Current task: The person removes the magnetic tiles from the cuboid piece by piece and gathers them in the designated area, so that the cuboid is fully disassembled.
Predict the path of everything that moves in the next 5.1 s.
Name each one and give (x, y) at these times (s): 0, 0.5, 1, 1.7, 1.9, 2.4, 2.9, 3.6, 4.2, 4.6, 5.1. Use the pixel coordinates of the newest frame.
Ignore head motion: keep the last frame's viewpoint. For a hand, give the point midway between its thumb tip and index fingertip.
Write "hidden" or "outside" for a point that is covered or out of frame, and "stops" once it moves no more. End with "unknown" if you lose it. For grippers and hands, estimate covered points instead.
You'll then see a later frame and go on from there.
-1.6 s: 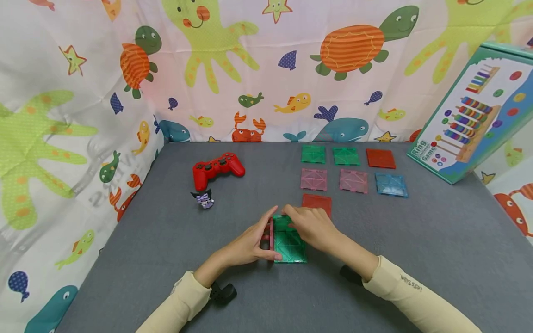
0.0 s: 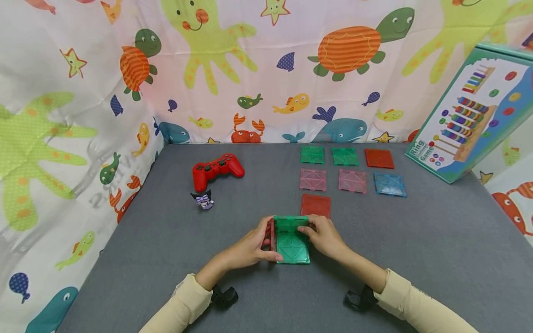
green square magnetic tile: (291, 224) (296, 217) (341, 207) (362, 214) stops
green square magnetic tile: (292, 248) (292, 248) (292, 248) (292, 248) (292, 248) (292, 248) (295, 250) (305, 220) (323, 202) (386, 199) (408, 230)
red square magnetic tile: (272, 240) (273, 241) (273, 239) (274, 239) (275, 239) (276, 241) (276, 241) (271, 218) (285, 201) (276, 201) (279, 209)
left hand: (282, 235) (282, 236) (282, 235) (283, 235) (284, 236) (285, 237) (284, 234) (266, 221) (275, 203) (267, 204) (272, 212)
right hand: (298, 227) (304, 220) (355, 207) (377, 221) (376, 222) (337, 233) (305, 250) (319, 223) (343, 207) (404, 209) (427, 237)

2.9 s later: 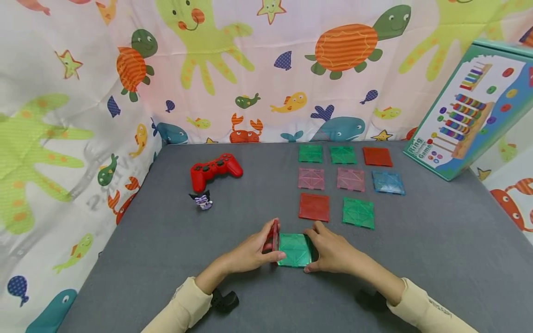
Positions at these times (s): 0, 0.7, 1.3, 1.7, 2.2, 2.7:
green square magnetic tile: (294, 250) (303, 219) (321, 201) (384, 198) (406, 228) hidden
red square magnetic tile: (275, 240) (269, 218) (283, 200) (274, 201) (278, 209) hidden
left hand: (283, 234) (264, 220) (273, 203) (265, 204) (270, 212) unknown
right hand: (304, 250) (318, 222) (341, 206) (402, 208) (425, 234) unknown

